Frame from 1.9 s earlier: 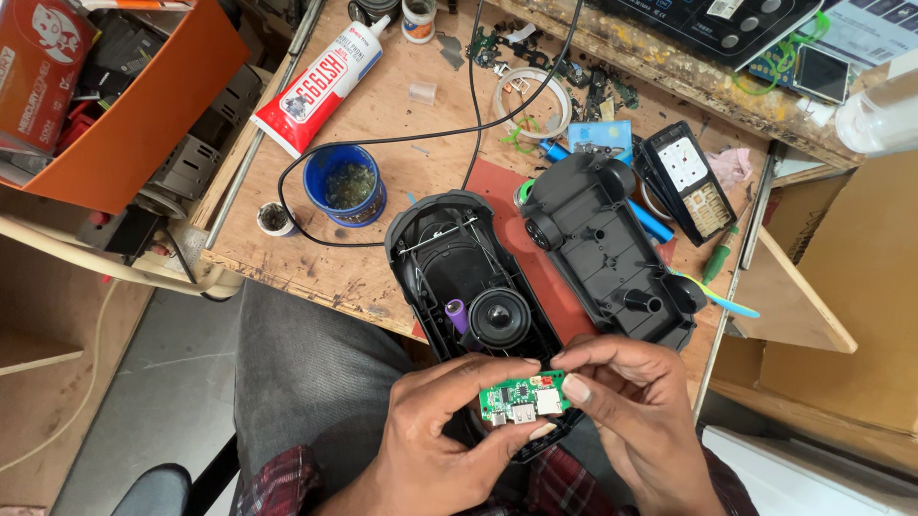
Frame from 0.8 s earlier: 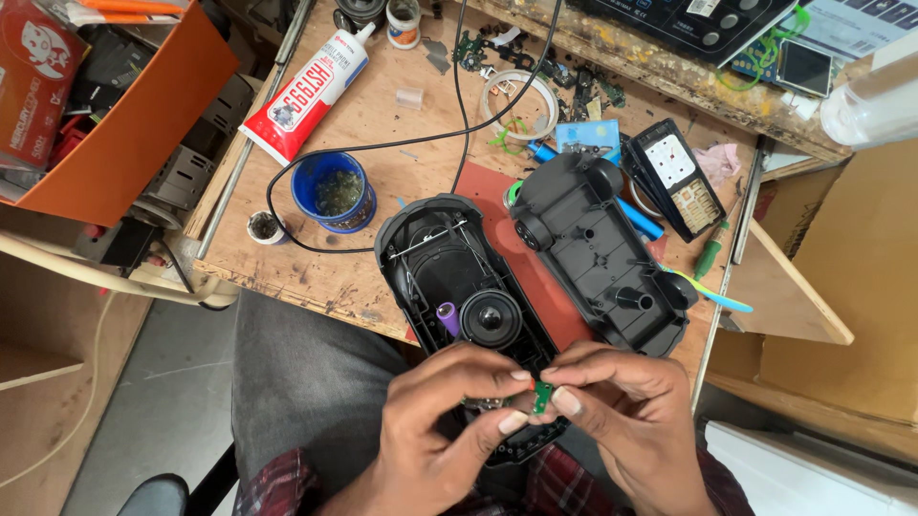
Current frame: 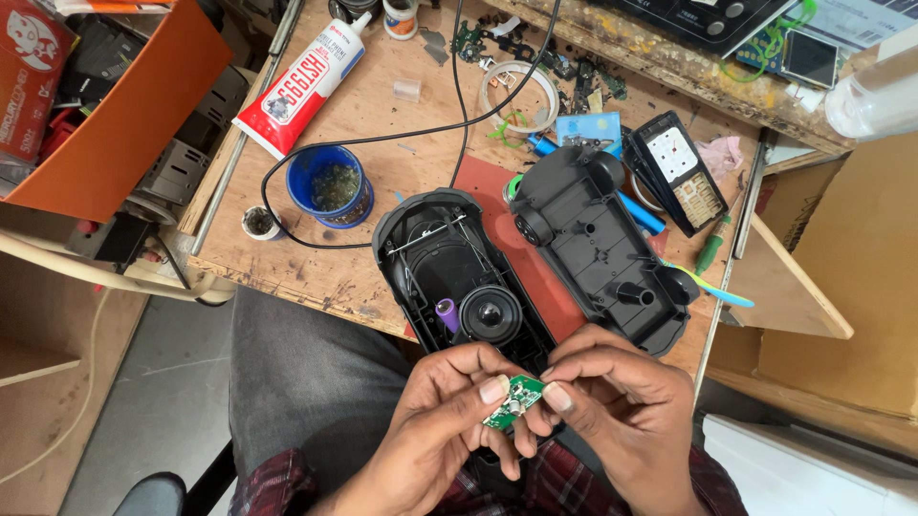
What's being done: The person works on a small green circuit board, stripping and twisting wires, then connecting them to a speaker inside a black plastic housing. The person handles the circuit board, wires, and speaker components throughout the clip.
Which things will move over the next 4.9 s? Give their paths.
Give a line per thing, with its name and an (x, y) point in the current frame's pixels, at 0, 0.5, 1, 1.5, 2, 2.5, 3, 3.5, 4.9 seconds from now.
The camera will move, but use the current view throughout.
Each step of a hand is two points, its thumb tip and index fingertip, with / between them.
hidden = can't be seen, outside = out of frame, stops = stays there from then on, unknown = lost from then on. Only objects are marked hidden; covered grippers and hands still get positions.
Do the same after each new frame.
small green circuit board: (515, 401) (519, 395) (509, 392) (497, 402) (511, 432) (527, 483) (537, 488) (468, 404) (342, 288)
red connector with thin speaker wires: hidden hidden (537, 378) (528, 386) (529, 405) (532, 457) (539, 452) (568, 408) (541, 403)
left hand: (496, 379)/(527, 385) (495, 379)/(533, 379) (528, 413)/(528, 377) (504, 412)/(515, 387) (500, 431)/(513, 419) (500, 501)/(514, 467) (523, 478)/(532, 464) (430, 428)/(436, 409) (485, 439)/(469, 413)
right hand: (553, 388)/(549, 373) (556, 390)/(548, 376) (554, 388)/(552, 376) (543, 393)/(541, 381) (541, 422)/(545, 407) (551, 473)/(549, 442) (550, 458)/(552, 436) (587, 414)/(583, 383) (559, 408)/(549, 390)

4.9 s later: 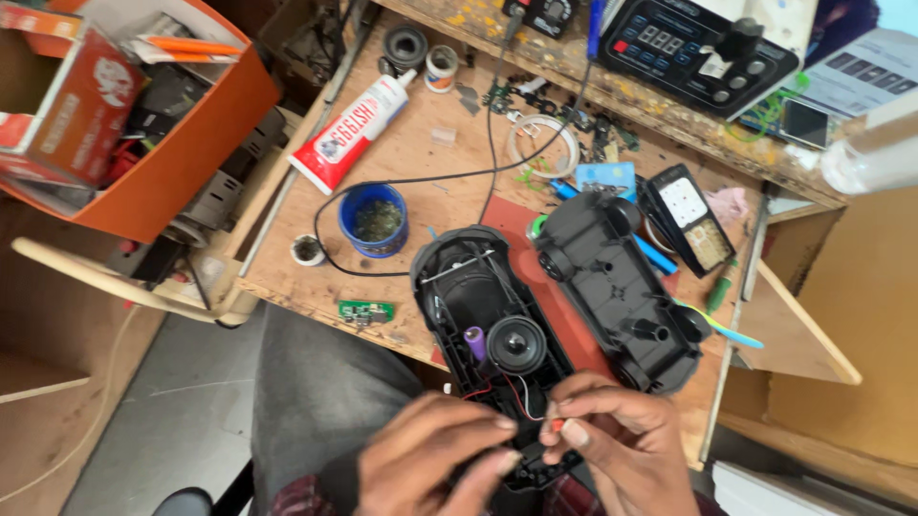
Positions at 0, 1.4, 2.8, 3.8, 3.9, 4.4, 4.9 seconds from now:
red connector with thin speaker wires: (556, 426) (547, 453) (540, 446) stops
left hand: (508, 452)/(496, 425) (549, 453)/(542, 440) (519, 439)/(536, 432) (535, 447)/(531, 437) (532, 444)/(531, 437) (517, 441)/(532, 433) (530, 439)/(535, 427)
right hand: (574, 430)/(564, 413) (559, 452)/(552, 441) (552, 454)/(544, 438) stops

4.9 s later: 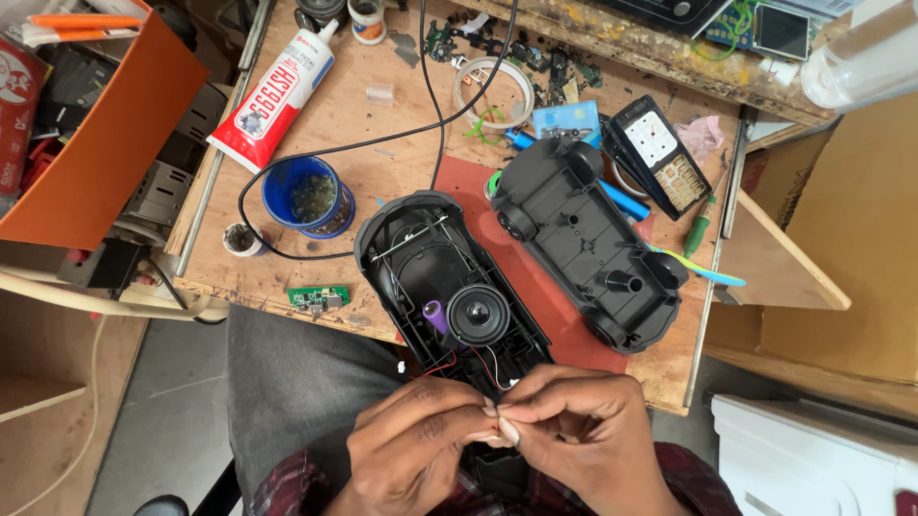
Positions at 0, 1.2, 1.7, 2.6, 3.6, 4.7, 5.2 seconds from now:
left hand: (486, 419)/(487, 408) (479, 426)/(493, 418) (482, 417)/(480, 400) (483, 419)/(478, 405) (494, 426)/(488, 411) (493, 425)/(479, 425) (491, 428)/(480, 425)
right hand: (513, 432)/(504, 418) (510, 440)/(509, 431) (509, 426)/(498, 408) (520, 411)/(505, 407) (513, 427)/(503, 415) (508, 432)/(498, 423) (507, 434)/(497, 425)

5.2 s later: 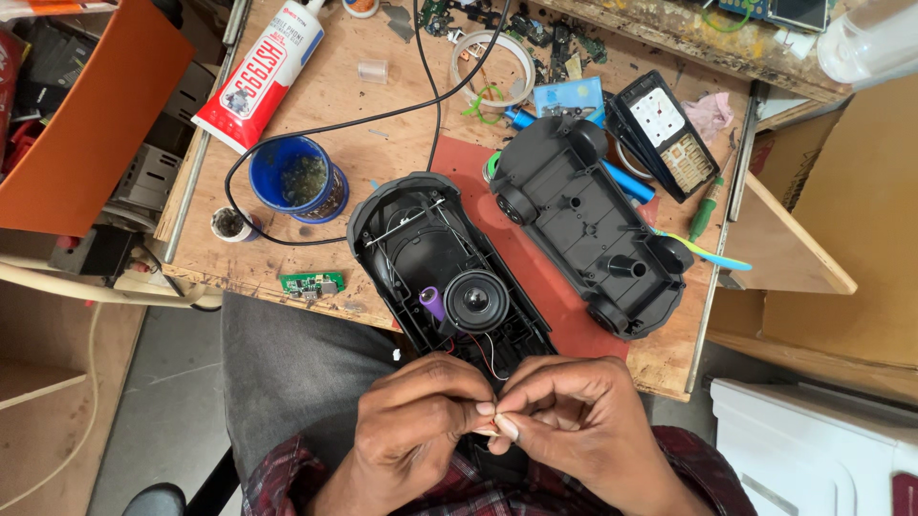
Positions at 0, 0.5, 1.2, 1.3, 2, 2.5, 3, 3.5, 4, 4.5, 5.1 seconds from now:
small green circuit board: (311, 284) (311, 284) (311, 284) (311, 284) (311, 284) (311, 284) (311, 284) (311, 284) (311, 284) (315, 285) (455, 394)
red connector with thin speaker wires: (495, 420) (494, 423) (495, 428) (495, 427) (497, 428) (493, 431) (499, 426) (497, 421) (508, 418) (518, 399) (492, 389)
left hand: (494, 416)/(482, 413) (492, 418)/(483, 419) (489, 419)/(485, 419) (487, 419)/(484, 420) (482, 416)/(486, 420) (491, 417)/(483, 422) (487, 415)/(487, 413) (485, 426)/(484, 405) (459, 422)/(447, 394) (315, 300)/(309, 269) (459, 403)/(463, 353)
right hand: (510, 422)/(500, 412) (508, 425)/(499, 416) (508, 428)/(499, 423) (507, 429)/(500, 423) (507, 430)/(504, 421) (508, 431)/(499, 425) (512, 425)/(504, 417) (514, 416)/(501, 412) (518, 413)/(514, 413) (527, 398)/(524, 393) (500, 395)/(495, 391)

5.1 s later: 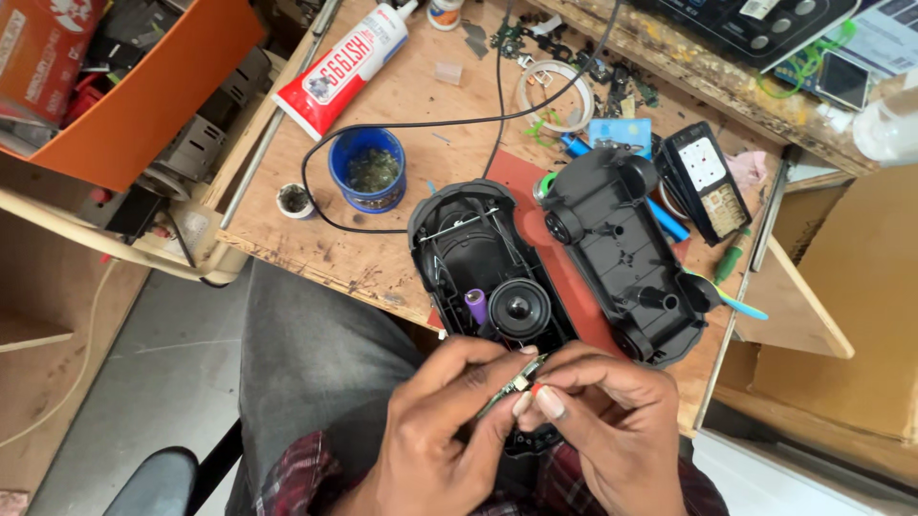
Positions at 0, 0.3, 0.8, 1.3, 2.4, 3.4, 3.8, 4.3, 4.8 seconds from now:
small green circuit board: (511, 387) (519, 392) (523, 393) (521, 393) (530, 389) (533, 390) (517, 389) (514, 387) (513, 381)
red connector with thin speaker wires: (536, 388) (538, 383) (538, 383) (536, 383) (534, 384) (536, 386) (530, 378) (529, 373) (526, 369)
left hand: (515, 395)/(528, 348) (527, 402)/(534, 356) (529, 403)/(536, 357) (523, 408)/(532, 356) (533, 403)/(533, 356) (528, 404)/(536, 367) (523, 397)/(533, 359) (523, 390)/(530, 355) (518, 387)/(525, 350)
right hand: (544, 395)/(539, 390) (549, 390)/(542, 383) (550, 392)/(544, 386) (545, 389)/(542, 386) (547, 392)/(544, 389) (542, 386)/(545, 383) (545, 384)/(543, 376) (546, 380)/(533, 375) (543, 377)/(527, 372)

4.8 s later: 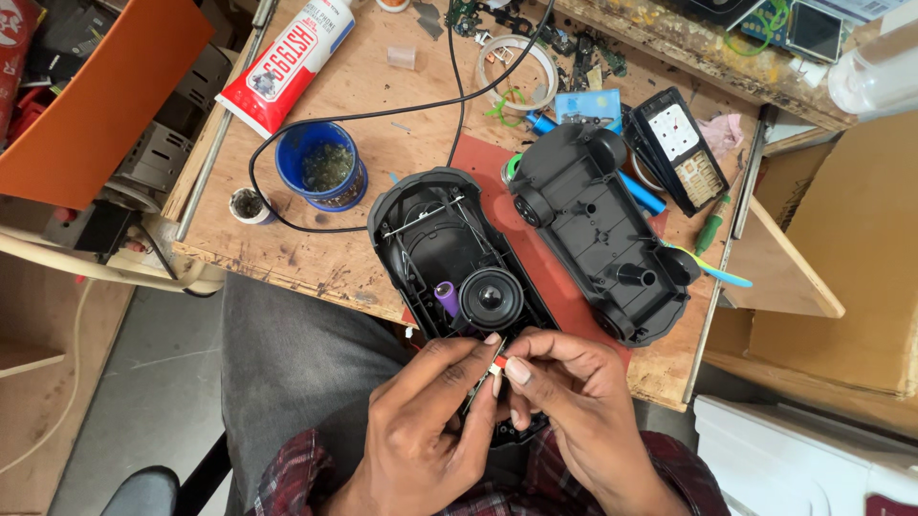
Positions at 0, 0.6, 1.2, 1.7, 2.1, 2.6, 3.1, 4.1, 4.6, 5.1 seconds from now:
small green circuit board: (486, 374) (489, 374) (499, 374) (502, 375) (486, 389) (485, 396) (484, 398) stops
red connector with thin speaker wires: (501, 361) (502, 364) (505, 368) (508, 372) (513, 373) (511, 378) (511, 380) (510, 387) stops
left hand: (489, 381)/(492, 343) (492, 381)/(497, 345) (496, 384)/(499, 346) (500, 382)/(506, 355) (499, 386)/(515, 363) (500, 387)/(520, 376) (505, 390)/(517, 386) (490, 381)/(517, 396) (501, 389)/(520, 395) (501, 396)/(517, 396)
right hand: (518, 367)/(502, 363) (519, 367)/(508, 364) (519, 370)/(510, 369) (514, 377)/(518, 341) (521, 372)/(524, 355) (521, 377)/(522, 359) (519, 383)/(519, 361) (527, 393)/(520, 367) stops

